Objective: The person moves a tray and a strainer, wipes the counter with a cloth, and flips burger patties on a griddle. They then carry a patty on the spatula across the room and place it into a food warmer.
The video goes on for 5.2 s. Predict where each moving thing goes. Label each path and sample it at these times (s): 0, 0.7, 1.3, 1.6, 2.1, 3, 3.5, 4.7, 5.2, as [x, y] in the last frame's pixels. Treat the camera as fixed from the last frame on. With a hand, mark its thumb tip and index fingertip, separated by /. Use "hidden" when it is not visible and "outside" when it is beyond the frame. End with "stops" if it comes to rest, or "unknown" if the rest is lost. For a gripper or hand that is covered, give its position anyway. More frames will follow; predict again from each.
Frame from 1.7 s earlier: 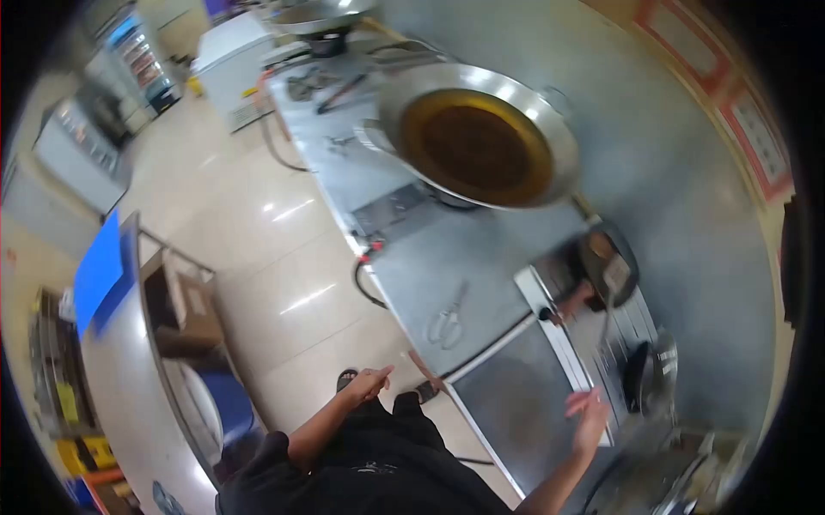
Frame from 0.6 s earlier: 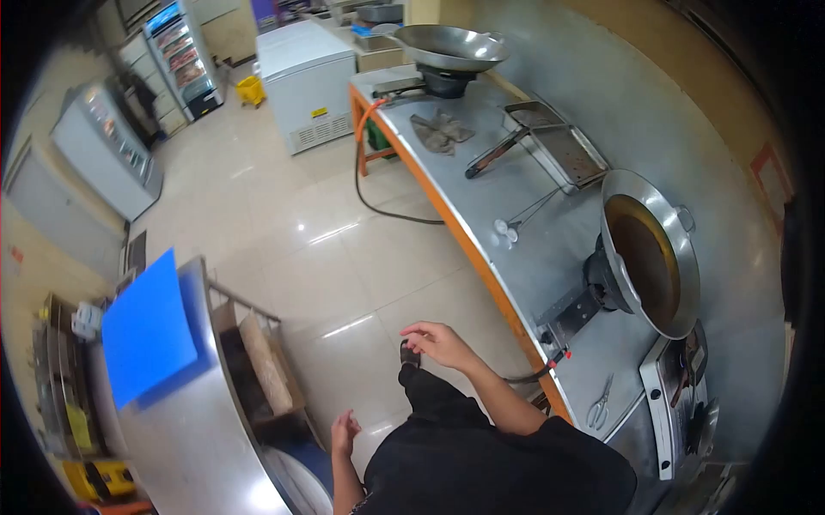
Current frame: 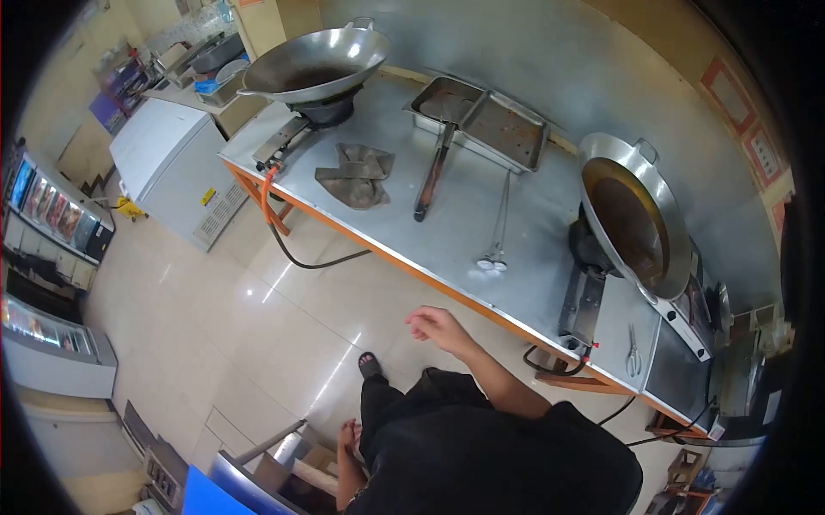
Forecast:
shallow steel tray with crumbs: [504, 131] [504, 131] [504, 125] [504, 131] [480, 201] stops
round fine-mesh strainer with wire handle: [445, 111] [445, 111] [445, 111] [445, 111] [445, 111] [445, 111] [442, 107] [480, 77] [548, 56]
left hand: [352, 418]/[354, 417] [299, 367]/[303, 366] [279, 350]/[283, 351] [262, 338]/[266, 340] [270, 314]/[275, 317] [260, 333]/[266, 332] [252, 328]/[257, 328] [259, 326]/[269, 333] [285, 309]/[289, 309]
right hand: [414, 320]/[407, 322] [506, 163]/[505, 166] [503, 150]/[501, 157] [505, 150]/[508, 151] [466, 238]/[472, 238] [414, 198]/[425, 198] [414, 178]/[419, 162] [469, 129]/[473, 123] [539, 137]/[545, 126]

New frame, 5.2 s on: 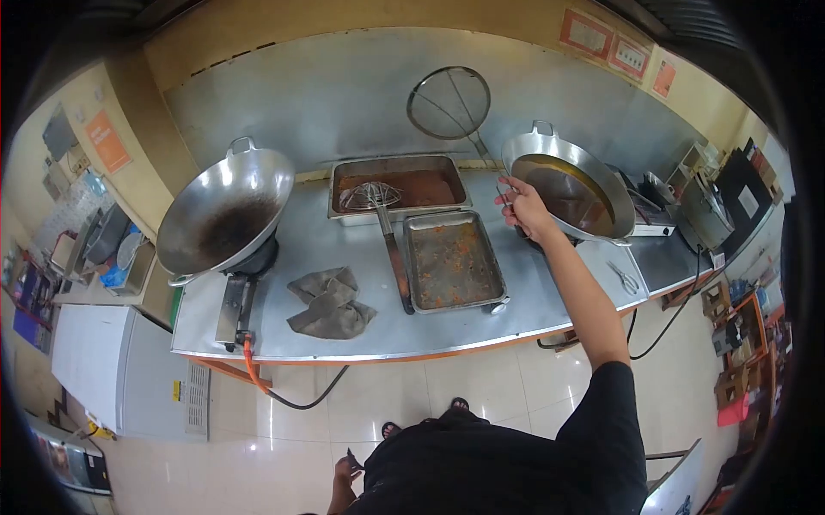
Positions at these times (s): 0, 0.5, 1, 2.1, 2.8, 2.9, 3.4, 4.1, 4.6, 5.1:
round fine-mesh strainer with wire handle: [450, 104] [403, 161] [570, 119] [573, 173] [569, 191] [564, 190] [565, 180] [613, 172] [595, 190] [574, 196]
left hand: [351, 458]/[352, 456] [384, 409]/[385, 408] [402, 444]/[403, 444] [420, 433]/[421, 434] [421, 428]/[423, 428] [421, 427]/[422, 427] [421, 429]/[420, 428] [419, 426]/[419, 426] [418, 428]/[418, 429] [415, 438]/[416, 437]
right hand: [509, 196]/[502, 181] [487, 217]/[478, 199] [648, 201]/[641, 183] [648, 223]/[637, 216] [657, 239]/[645, 233] [653, 238]/[642, 232] [645, 236]/[635, 231] [667, 230]/[661, 220] [666, 243]/[657, 237] [647, 239]/[637, 237]

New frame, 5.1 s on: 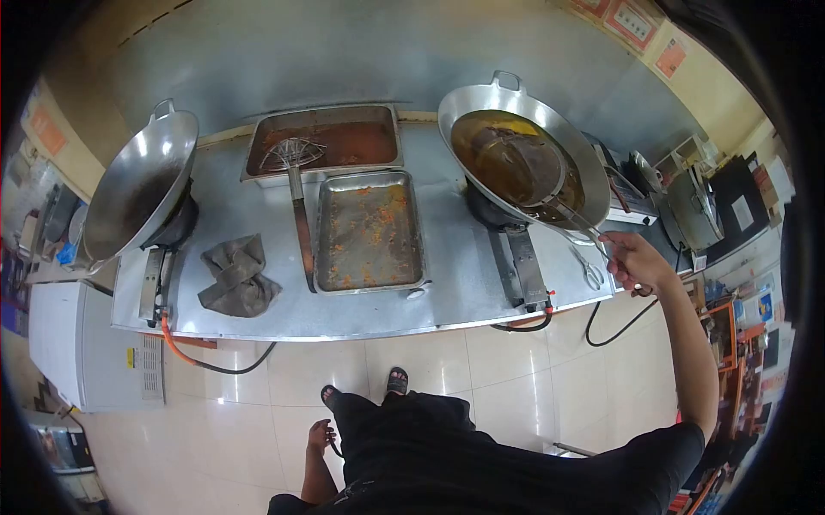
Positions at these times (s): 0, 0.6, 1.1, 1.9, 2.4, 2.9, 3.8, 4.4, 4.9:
round fine-mesh strainer with wire handle: [526, 169] [495, 141] [521, 123] [520, 145] [526, 145] [598, 80] [579, 78] [535, 122] [558, 79]
left hand: [327, 423]/[329, 421] [299, 431]/[303, 429] [267, 427]/[271, 425] [252, 437]/[258, 435] [251, 432]/[255, 430] [257, 436]/[262, 435] [257, 439]/[261, 437] [247, 429]/[252, 428] [247, 423]/[253, 422]
right hand: [617, 250]/[604, 241] [557, 218]/[547, 209] [551, 210]/[546, 203] [490, 246]/[484, 247] [501, 239]/[488, 236] [569, 179]/[550, 178] [576, 164]/[563, 169] [546, 182]/[529, 189] [521, 188]/[508, 192]

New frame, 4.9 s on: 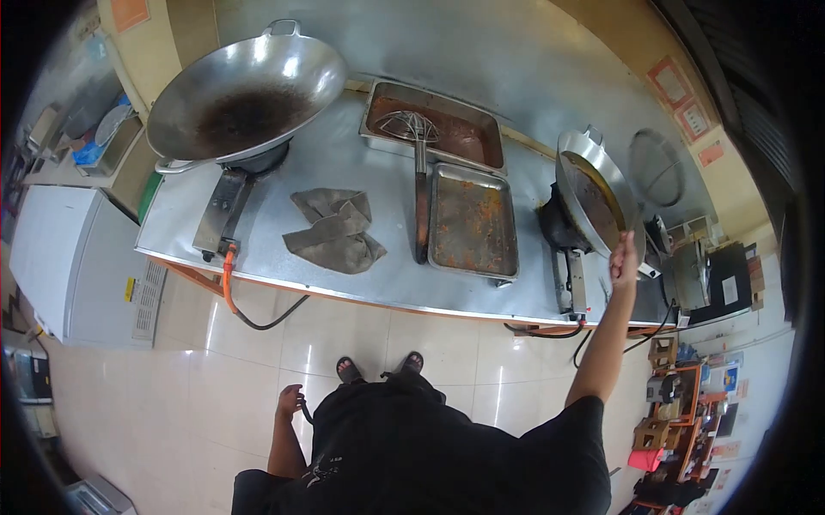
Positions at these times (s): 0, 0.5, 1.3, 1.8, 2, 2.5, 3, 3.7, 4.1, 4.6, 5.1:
shallow steel tray with crumbs: [472, 220] [472, 220] [472, 220] [472, 220] [472, 220] [474, 222] [488, 224] [494, 219] [482, 157] [467, 131] [479, 141]
round fine-mesh strainer with wire handle: [656, 169] [702, 140] [465, 88] [405, 125] stops
left hand: [297, 387]/[301, 386] [292, 384]/[295, 384] [297, 410]/[300, 407] [318, 454]/[323, 451] [317, 438]/[322, 437] [299, 395]/[301, 392] [312, 428]/[315, 427] [314, 424]/[317, 423] [299, 393]/[302, 389] [366, 154]/[365, 158] [356, 123]/[378, 127]
right hand: [632, 233]/[621, 233] [676, 212]/[663, 207] [485, 176]/[494, 168] [402, 221]/[421, 210] [425, 234]/[442, 227] [479, 269]/[476, 269] [498, 267]/[499, 266] [508, 278]/[507, 278] [496, 192]/[493, 191] [478, 163]/[474, 165] [525, 269]/[525, 264]

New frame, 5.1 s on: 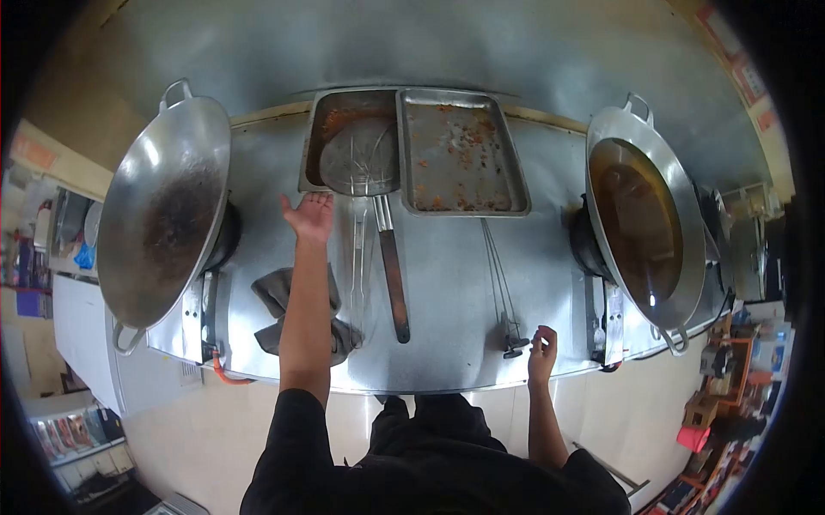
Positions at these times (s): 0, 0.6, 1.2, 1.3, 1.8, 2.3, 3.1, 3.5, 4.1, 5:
gray cloth: [294, 315] [316, 330] [374, 370] [382, 383] [393, 370] [319, 354] [328, 342] stops
left hand: [281, 194]/[312, 185] [301, 328]/[296, 314] [306, 431]/[307, 417] [313, 441]/[315, 428] [305, 457]/[309, 448] [327, 466]/[322, 453] [553, 423]/[546, 426] [684, 432]/[680, 448] [693, 357]/[693, 355] [704, 258]/[698, 255]
right hand: [538, 336]/[540, 329] [351, 392]/[345, 373] [386, 416]/[388, 412] [426, 425]/[431, 424] [389, 413]/[391, 404] [358, 437]/[358, 415] [633, 492]/[632, 487] [675, 443]/[681, 440] [701, 402]/[699, 397] [714, 233]/[713, 224]

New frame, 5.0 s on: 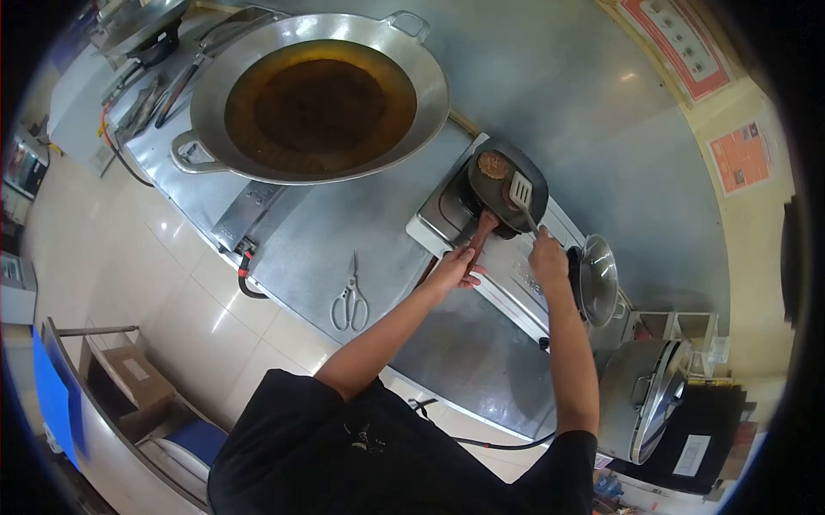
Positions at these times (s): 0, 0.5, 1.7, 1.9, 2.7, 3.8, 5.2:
slotted metal spatula: [523, 200] [521, 196] [519, 185] [504, 184] [502, 180] [527, 206] [529, 166]
brown burger patty: [492, 165] [492, 165] [492, 165] [492, 165] [492, 165] [490, 189] [490, 151]
right hand: [534, 245]/[540, 233] [547, 228]/[546, 224] [561, 199]/[554, 192] [540, 213]/[533, 205] [529, 211]/[528, 205] [569, 217]/[562, 208] [550, 182]/[550, 172]

